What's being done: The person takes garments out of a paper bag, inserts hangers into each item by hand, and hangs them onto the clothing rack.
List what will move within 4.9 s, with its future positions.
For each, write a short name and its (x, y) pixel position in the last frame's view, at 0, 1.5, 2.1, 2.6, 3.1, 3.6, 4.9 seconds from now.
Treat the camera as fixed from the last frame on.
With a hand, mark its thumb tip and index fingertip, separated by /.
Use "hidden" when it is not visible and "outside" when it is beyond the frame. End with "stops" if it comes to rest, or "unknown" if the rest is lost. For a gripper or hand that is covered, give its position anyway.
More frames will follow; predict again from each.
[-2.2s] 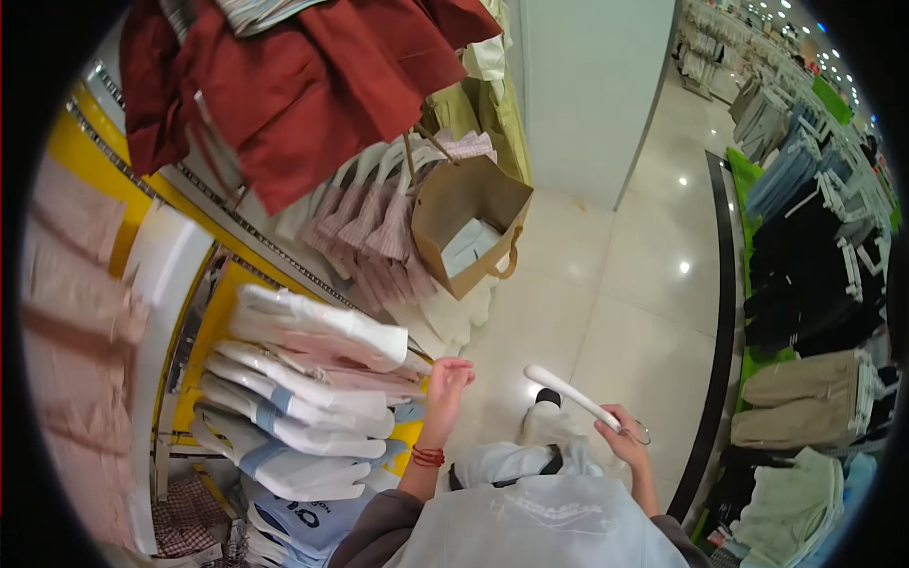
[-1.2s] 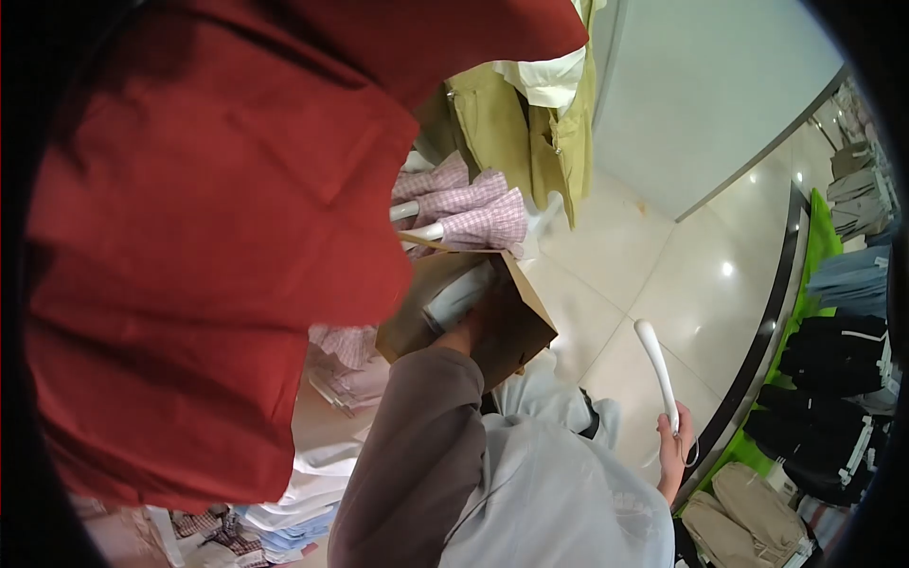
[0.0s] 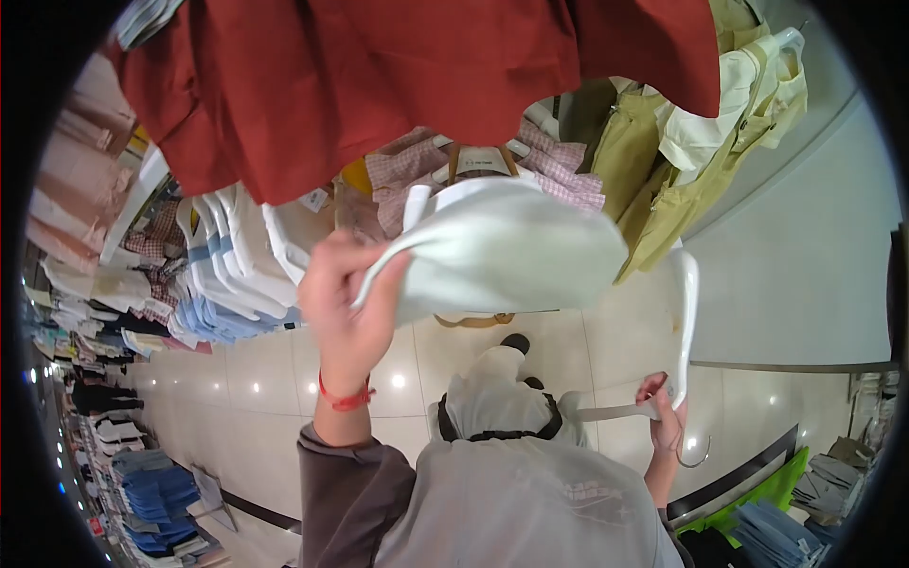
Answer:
white plastic hanger: (685, 348) (460, 368) (361, 344) (328, 344) (384, 338) (381, 324) (371, 367)
pale green printed T-shirt: (490, 253) (384, 370) (335, 404) (341, 434) (356, 413) (338, 411) (295, 398)
left hand: (399, 261)/(385, 264) (358, 377)/(375, 360) (312, 414)/(319, 399) (335, 432)/(328, 411) (327, 406)/(332, 402) (304, 412)/(306, 401) (244, 451)/(235, 449)
right hand: (657, 393)/(649, 377) (452, 439)/(463, 413) (359, 404)/(370, 391) (344, 407)/(339, 395) (380, 395)/(388, 384) (385, 391)/(387, 375) (352, 376)/(357, 358)

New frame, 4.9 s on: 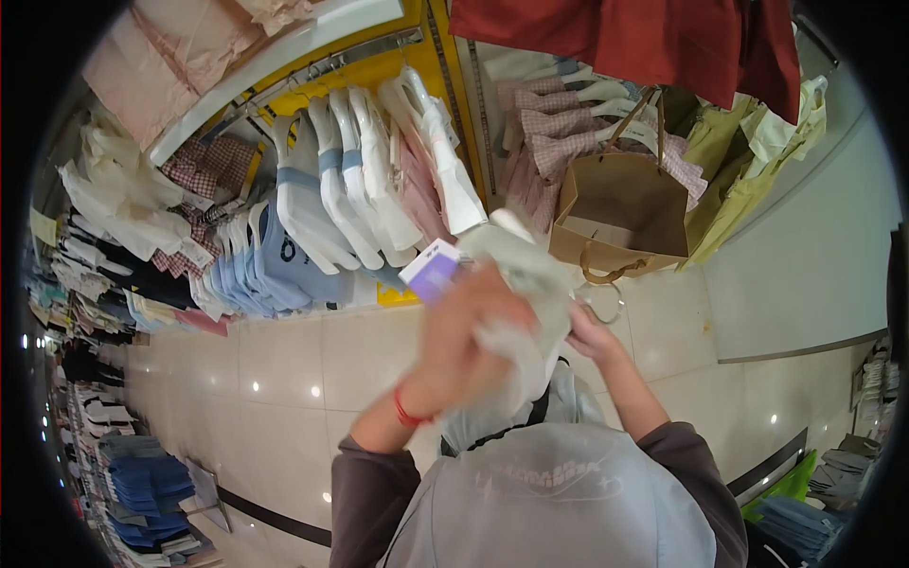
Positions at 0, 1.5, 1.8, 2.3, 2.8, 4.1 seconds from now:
white plastic hanger: (568, 284) (502, 269) (574, 217) (570, 269) (555, 302) (554, 346)
pale green printed T-shirt: (518, 298) (508, 356) (497, 326) (475, 300) (454, 333) (501, 351)
left hand: (533, 331)/(533, 321) (500, 348)/(484, 329) (440, 320)/(432, 304) (435, 279)/(429, 279) (455, 295)/(448, 291) (488, 339)/(489, 335)
right hand: (552, 291)/(540, 280) (513, 331)/(528, 302) (577, 282)/(592, 261) (603, 308)/(606, 287) (589, 321)/(592, 305) (553, 364)/(551, 340)

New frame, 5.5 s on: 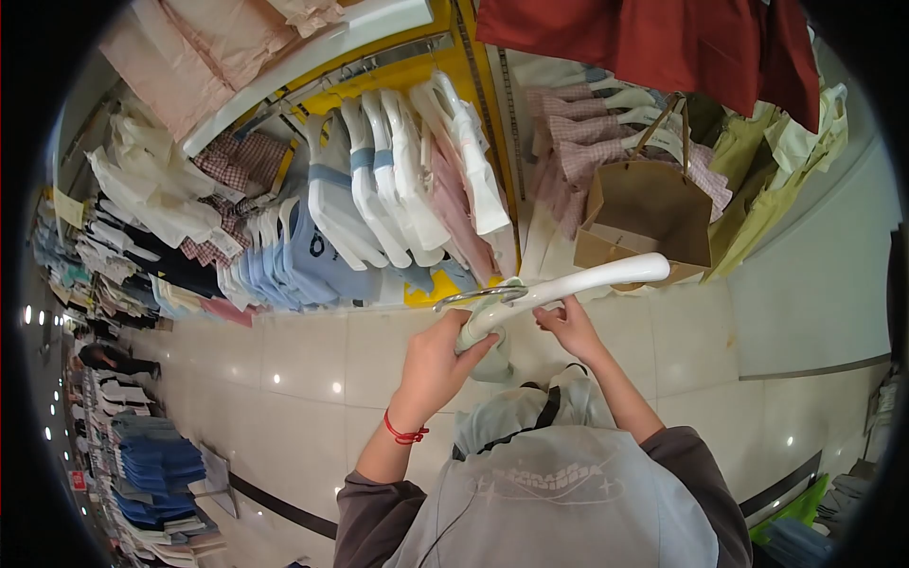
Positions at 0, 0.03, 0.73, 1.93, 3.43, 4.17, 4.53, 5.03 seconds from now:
white plastic hanger: (540, 294) (539, 296) (522, 322) (523, 339) (484, 369) (480, 363) (488, 346) (489, 330)
pale green printed T-shirt: (490, 334) (492, 337) (535, 342) (535, 355) (504, 363) (520, 347) (503, 352) (493, 350)
left hand: (495, 338)/(474, 322) (496, 340)/(475, 323) (486, 361)/(469, 352) (478, 378)/(459, 364) (433, 391)/(406, 380) (479, 372)/(450, 369) (484, 367)/(462, 354) (481, 347)/(460, 335)
right hand: (533, 316)/(544, 292) (532, 315)/(540, 292) (582, 278)/(577, 268) (632, 268)/(599, 278) (606, 341)/(625, 328) (577, 333)/(576, 326) (546, 342)/(544, 310) (527, 330)/(517, 311)

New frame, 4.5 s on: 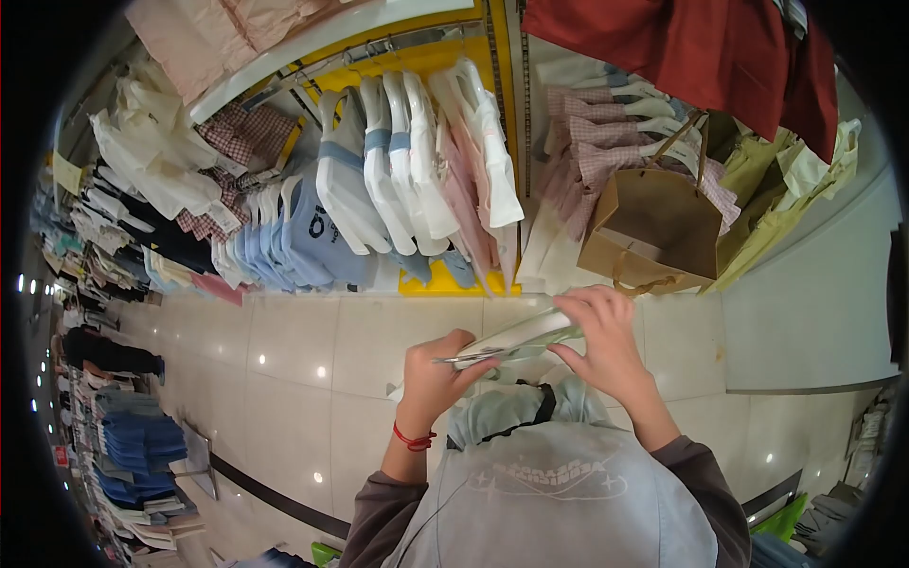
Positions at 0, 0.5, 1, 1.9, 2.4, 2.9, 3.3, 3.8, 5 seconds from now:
white plastic hanger: (504, 341) (503, 325) (495, 312) (334, 382) (262, 388) (214, 347) (203, 323) (185, 303) (185, 292)
pale green printed T-shirt: (518, 348) (507, 346) (510, 301) (338, 393) (257, 386) (214, 348) (204, 326) (185, 307) (185, 289)
left hand: (497, 362)/(475, 348) (493, 342)/(473, 327) (486, 331)/(469, 323) (339, 395)/(327, 392) (270, 392)/(257, 381) (222, 352)/(211, 340) (202, 331)/(194, 325) (186, 273)/(180, 263) (209, 244)/(211, 232)
right hand: (562, 341)/(565, 309) (542, 327)/(534, 307) (561, 296)/(555, 275) (363, 376)/(349, 359) (278, 394)/(264, 379) (221, 346)/(218, 336) (209, 322)/(213, 316) (182, 302)/(191, 304) (181, 290)/(187, 299)

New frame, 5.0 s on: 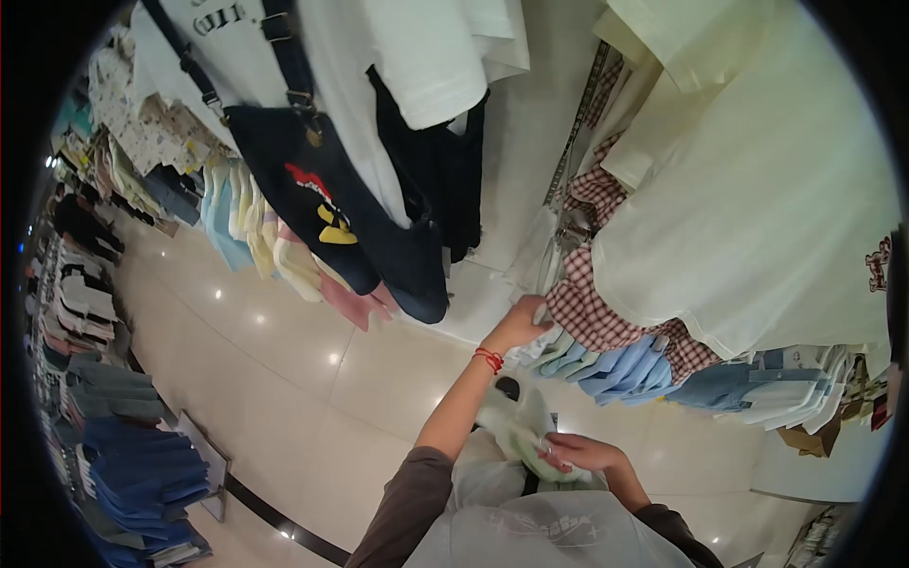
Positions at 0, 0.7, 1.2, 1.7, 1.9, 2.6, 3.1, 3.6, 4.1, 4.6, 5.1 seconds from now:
white plastic hanger: (537, 444) (537, 389) (525, 271) (537, 277) (531, 285) hidden hidden hidden hidden hidden hidden
pale green printed T-shirt: (525, 433) (530, 373) (494, 306) (522, 271) (520, 277) (534, 278) (530, 288) (528, 298) (525, 296) (505, 244) (505, 244)
navy cartoon overalls: (334, 213) (334, 213) (334, 213) (334, 213) (334, 213) (334, 213) (334, 213) (334, 213) (334, 213) (334, 213) (368, 237)
left hand: (549, 325)/(547, 296) (553, 325)/(552, 289) (503, 275)/(499, 249) (538, 320)/(529, 267) (522, 329)/(519, 280) (550, 333)/(546, 300) (542, 335)/(532, 315) (541, 340)/(532, 321) (492, 355)/(489, 344) (310, 234)/(275, 220) (342, 292)/(339, 280)
right hand: (550, 449)/(541, 458) (552, 399)/(555, 411) (534, 284)/(517, 297) (550, 253)/(530, 264) (546, 260)/(530, 269) (557, 307)/(568, 295) (534, 305)/(547, 300) (540, 309)/(549, 306) (539, 324)/(558, 301) (458, 313)/(487, 269) (448, 317)/(460, 316)

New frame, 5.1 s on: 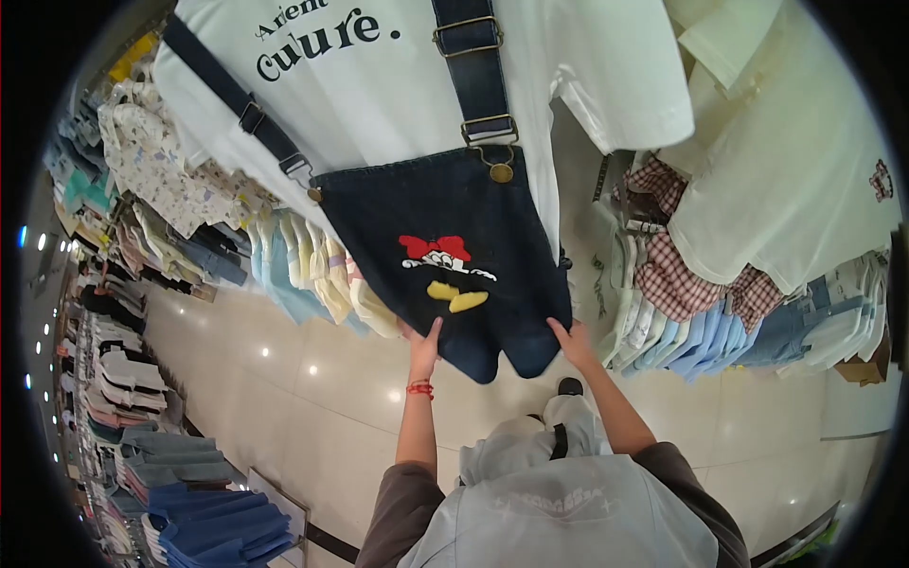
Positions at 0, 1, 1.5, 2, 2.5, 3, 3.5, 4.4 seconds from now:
navy cartoon overalls: (452, 263) (494, 267) (498, 245) (497, 268) (450, 252) stops
light blue top on hanger: hidden (299, 283) (299, 283) (299, 283) (299, 283) (300, 273) (291, 266) (300, 282)
left hand: (440, 319)/(431, 309) (466, 387)/(467, 389) (457, 383)/(459, 392) (390, 370)/(395, 372) (281, 290)/(260, 286) (279, 275)/(272, 269) (258, 281)/(255, 272) (265, 314)/(271, 307)
right hand: (548, 323)/(555, 320) (592, 329)/(598, 327) (564, 314)/(572, 312) (536, 318)/(540, 314) (470, 358)/(473, 361) (303, 333)/(308, 323) (293, 297)/(306, 285) (271, 319)/(278, 304)

